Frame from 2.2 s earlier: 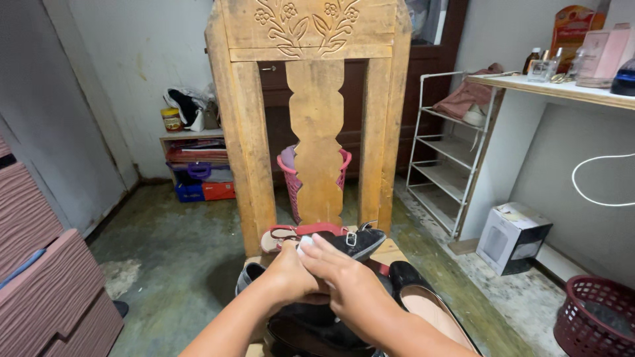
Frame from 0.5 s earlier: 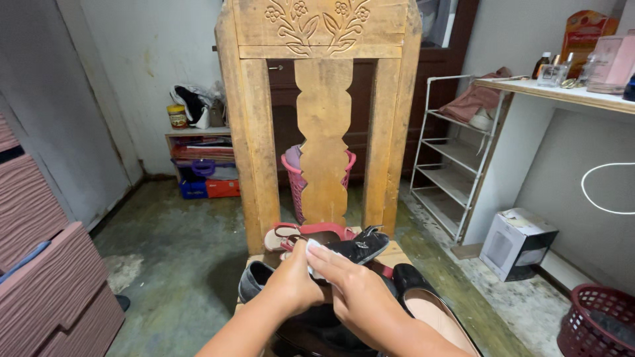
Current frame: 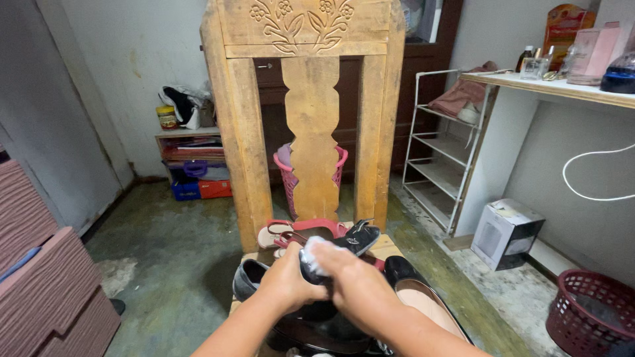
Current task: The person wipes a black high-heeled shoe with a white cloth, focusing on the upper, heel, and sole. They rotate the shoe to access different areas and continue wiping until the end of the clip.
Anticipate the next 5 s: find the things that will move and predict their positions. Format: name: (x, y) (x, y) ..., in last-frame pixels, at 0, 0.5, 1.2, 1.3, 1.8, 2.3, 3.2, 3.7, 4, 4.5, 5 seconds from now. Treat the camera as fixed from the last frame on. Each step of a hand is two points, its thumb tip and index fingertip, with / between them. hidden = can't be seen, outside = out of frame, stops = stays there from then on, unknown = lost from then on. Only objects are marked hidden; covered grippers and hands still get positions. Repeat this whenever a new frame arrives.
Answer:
black high-heeled shoe with buckle: (339, 249) (330, 255) (329, 248) (325, 257) (324, 254) (324, 254) (330, 248) (324, 259) (322, 261) (329, 254) (333, 260)
small white cloth: (314, 253) (337, 251) (313, 261) (329, 252) (340, 250) (342, 252) (301, 260) (333, 247) (332, 246) (346, 244) (355, 242)
right hand: (340, 277)/(315, 250) (351, 272)/(331, 243) (347, 286)/(317, 259) (364, 280)/(329, 248) (362, 275)/(340, 245) (363, 269)/(343, 242) (327, 276)/(302, 261) (359, 258)/(337, 239) (354, 255)/(331, 240) (371, 265)/(349, 237) (368, 256)/(347, 243)

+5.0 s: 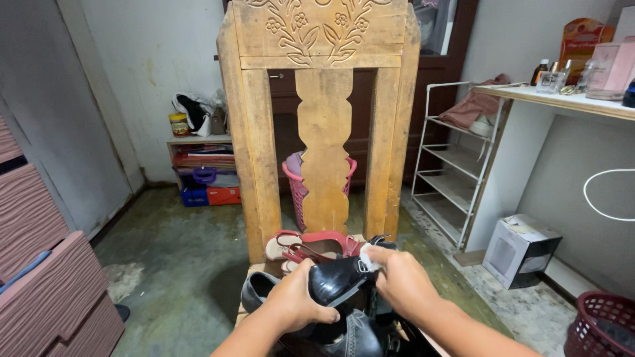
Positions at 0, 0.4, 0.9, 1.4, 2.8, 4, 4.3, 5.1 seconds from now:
small white cloth: (368, 257) (361, 260) (379, 255) (366, 258) (348, 267) (347, 265) (369, 261) (360, 271)
right hand: (381, 273)/(360, 258) (380, 269)/(362, 257) (393, 259)/(380, 244) (381, 266)/(366, 254) (374, 277)/(353, 264) (374, 277)/(347, 255) (384, 281)/(371, 257) (374, 289)/(355, 262)

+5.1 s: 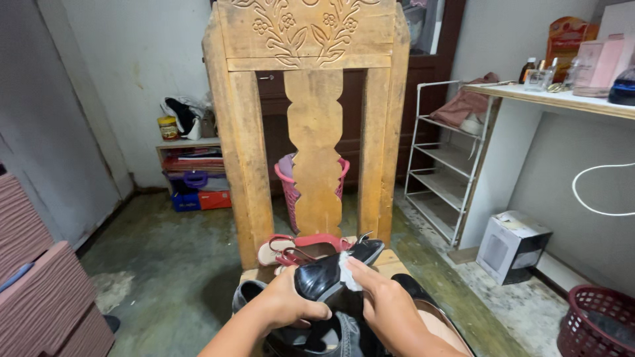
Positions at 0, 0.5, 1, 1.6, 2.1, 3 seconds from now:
black high-heeled shoe with buckle: (333, 271) (331, 267) (331, 275) (336, 271) (345, 271) (354, 271)
small white cloth: (349, 273) (356, 275) (354, 266) (368, 266) (384, 268) (375, 261)
left hand: (325, 316)/(316, 280) (325, 310)/(316, 277) (312, 320)/(325, 283) (311, 306)/(315, 266) (312, 302)/(318, 230) (345, 251)/(341, 255)
right hand: (364, 291)/(344, 264) (375, 290)/(354, 266) (374, 283)/(356, 259) (389, 277)/(367, 248) (399, 276)/(387, 255) (393, 278)/(380, 254)

